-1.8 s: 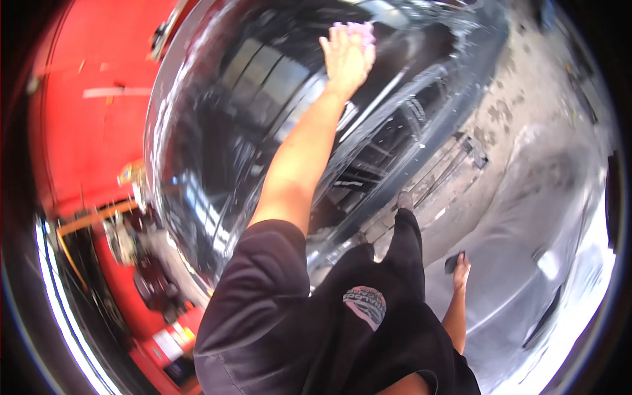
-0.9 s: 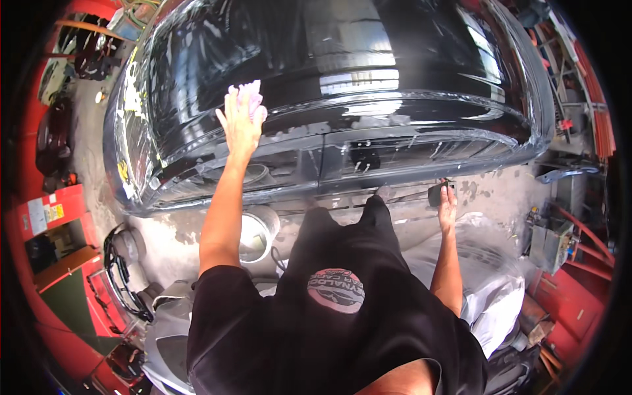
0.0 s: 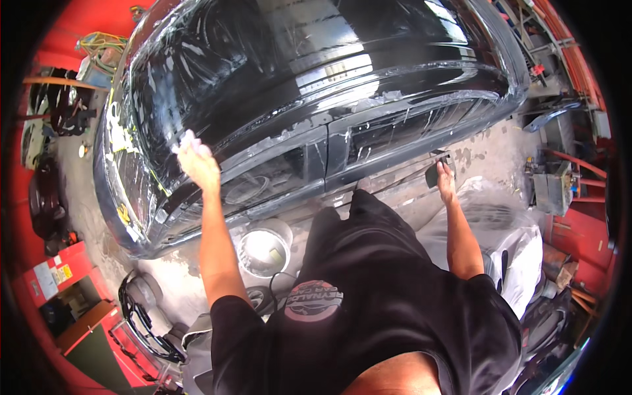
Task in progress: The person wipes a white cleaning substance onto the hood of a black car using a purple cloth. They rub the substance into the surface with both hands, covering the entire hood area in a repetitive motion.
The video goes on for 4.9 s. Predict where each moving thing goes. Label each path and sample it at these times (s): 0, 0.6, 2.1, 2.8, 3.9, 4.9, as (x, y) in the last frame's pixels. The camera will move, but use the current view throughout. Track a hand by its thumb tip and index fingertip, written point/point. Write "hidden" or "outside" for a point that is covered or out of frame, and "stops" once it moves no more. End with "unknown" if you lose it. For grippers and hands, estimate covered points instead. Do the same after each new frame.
purple cloth: (190, 145) (410, 47) (161, 169) (173, 208) (269, 257) (160, 128)
dark gray sanding pad: (434, 175) (429, 175) (280, 94) hidden hidden hidden
left hand: (199, 145)/(189, 134) (417, 59)/(422, 46) (172, 167)/(161, 165) (181, 207)/(170, 210) (266, 251)/(266, 249) (174, 123)/(161, 120)
right hand: (439, 163)/(438, 160) (437, 167)/(431, 165) (278, 100)/(268, 81) (218, 57)/(210, 52) (218, 65)/(207, 57) (231, 88)/(217, 76)

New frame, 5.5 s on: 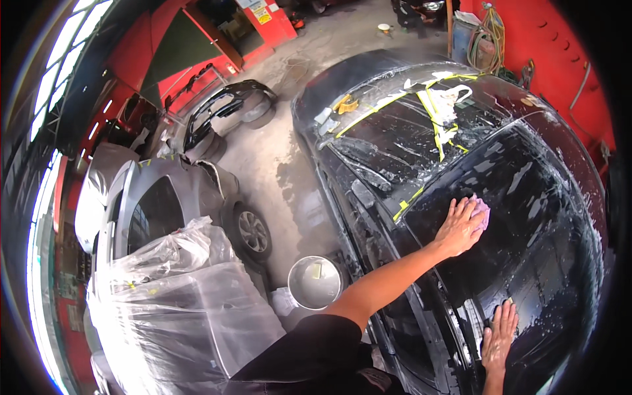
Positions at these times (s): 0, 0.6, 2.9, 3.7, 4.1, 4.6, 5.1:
purple cloth: (478, 212) (480, 214) (520, 192) (517, 184) (518, 188) (521, 192) (523, 194)
left hand: (477, 232)/(481, 212) (478, 234)/(481, 214) (518, 205)/(521, 190) (515, 197)/(517, 182) (517, 201)/(520, 188) (518, 200)/(521, 189) (519, 204)/(524, 192)
right hand: (494, 319)/(506, 298) (513, 292)/(526, 271) (566, 247)/(574, 239) (521, 319)/(534, 302) (567, 262)/(575, 254) (575, 264)/(583, 257) (563, 221)/(569, 212)

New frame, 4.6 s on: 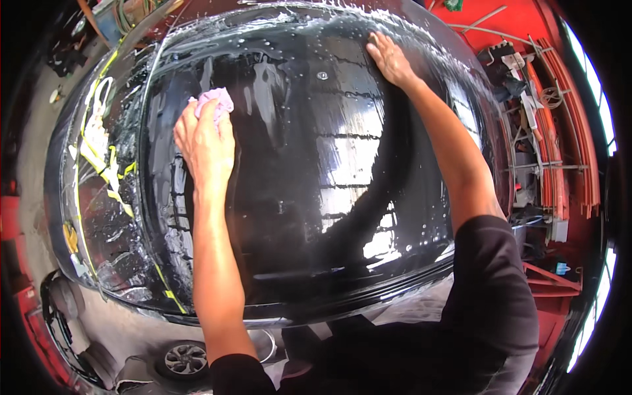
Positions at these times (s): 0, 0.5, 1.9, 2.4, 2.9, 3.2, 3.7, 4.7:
purple cloth: (214, 104) (219, 102) (197, 104) (195, 102) (194, 103) (213, 100) (202, 104) (183, 99)
dark gray sanding pad: hidden hidden (309, 178) (318, 175) (332, 157) (264, 29) hidden hidden
left hand: (222, 115)/(212, 100) (228, 116)/(218, 99) (212, 115)/(198, 100) (208, 116)/(195, 99) (208, 114)/(196, 100) (218, 116)/(208, 98) (211, 115)/(201, 101) (198, 98)/(189, 90)
right hand: (368, 56)/(368, 40) (304, 48)/(302, 31) (319, 196)/(293, 169) (320, 192)/(298, 160) (336, 178)/(320, 145) (266, 54)/(260, 36) (324, 77)/(316, 57) (298, 209)/(269, 181)

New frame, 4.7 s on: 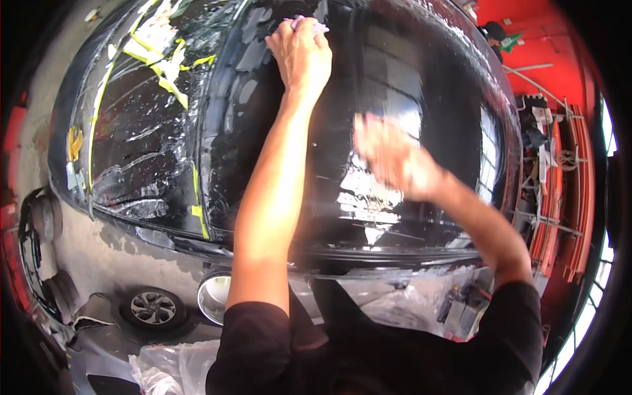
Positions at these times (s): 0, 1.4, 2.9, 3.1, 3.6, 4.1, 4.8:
purple cloth: (307, 28) (236, 143) (248, 146) (228, 147) (224, 143) (232, 140) (193, 199)
left hand: (322, 33)/(316, 23) (257, 163)/(241, 140) (261, 171)/(247, 147) (243, 168)/(228, 148) (240, 162)/(226, 142) (246, 156)/(230, 137) (197, 202)/(189, 187)
right hand: (376, 164)/(359, 130) (348, 91)/(346, 61) (428, 47)/(431, 34) (420, 133)/(423, 104) (422, 108)/(425, 83) (304, 133)/(294, 100) (357, 229)/(338, 202)

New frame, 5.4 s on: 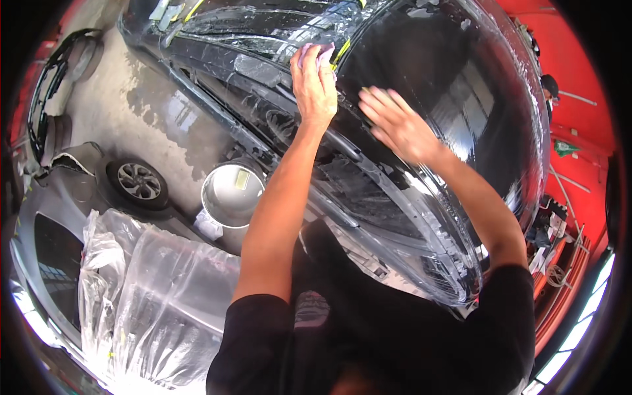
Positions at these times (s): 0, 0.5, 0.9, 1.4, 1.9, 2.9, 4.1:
purple cloth: (316, 55) (326, 57) (322, 57) (391, 63) (433, 89) (413, 77) (484, 81)
dark gray sanding pad: (411, 72) (387, 20) (380, 26) (472, 76) (414, 114) hidden (384, 67)
left hand: (326, 61)/(316, 45) (338, 68)/(329, 50) (332, 72)/(324, 54) (402, 76)/(394, 50) (401, 106)/(415, 87) (312, 68)/(309, 50) (396, 97)/(403, 68)
right hand: (381, 135)/(368, 106) (382, 40)/(380, 21) (370, 42)/(371, 25) (486, 72)/(474, 59) (443, 106)/(421, 99) (390, 93)/(404, 65) (482, 83)/(487, 75)

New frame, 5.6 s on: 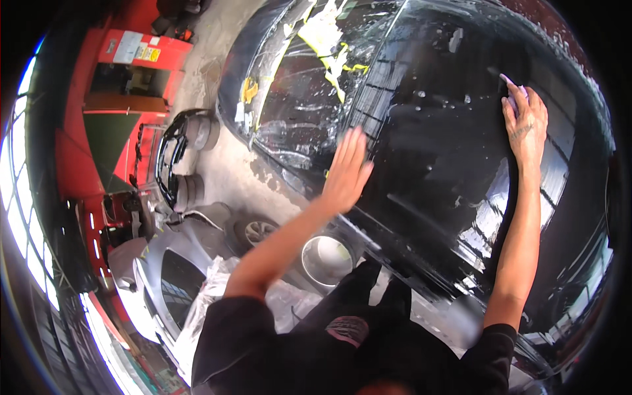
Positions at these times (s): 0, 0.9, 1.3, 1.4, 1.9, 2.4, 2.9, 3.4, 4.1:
purple cloth: (515, 96) (496, 81) (506, 90) (500, 85) (502, 93) (514, 95) (514, 95) (508, 92) (507, 90)
dark gray sanding pad: hidden hidden hidden hidden hidden hidden (392, 122) (384, 142) hidden
left hand: (370, 162)/(362, 131) (399, 24)/(388, 10) (405, 13)/(393, 1) (398, 6)/outside (418, 31)/(408, 14) (417, 97)/(414, 66) (410, 155)/(413, 118) (404, 171)/(411, 135) (435, 107)/(443, 77)
right hand: (507, 100)/(511, 82) (494, 95)/(498, 75) (499, 98)/(504, 78) (493, 95)/(497, 75) (499, 98)/(503, 79) (504, 96)/(508, 79) (509, 98)/(513, 80) (505, 99)/(510, 80) (497, 95)/(503, 79)

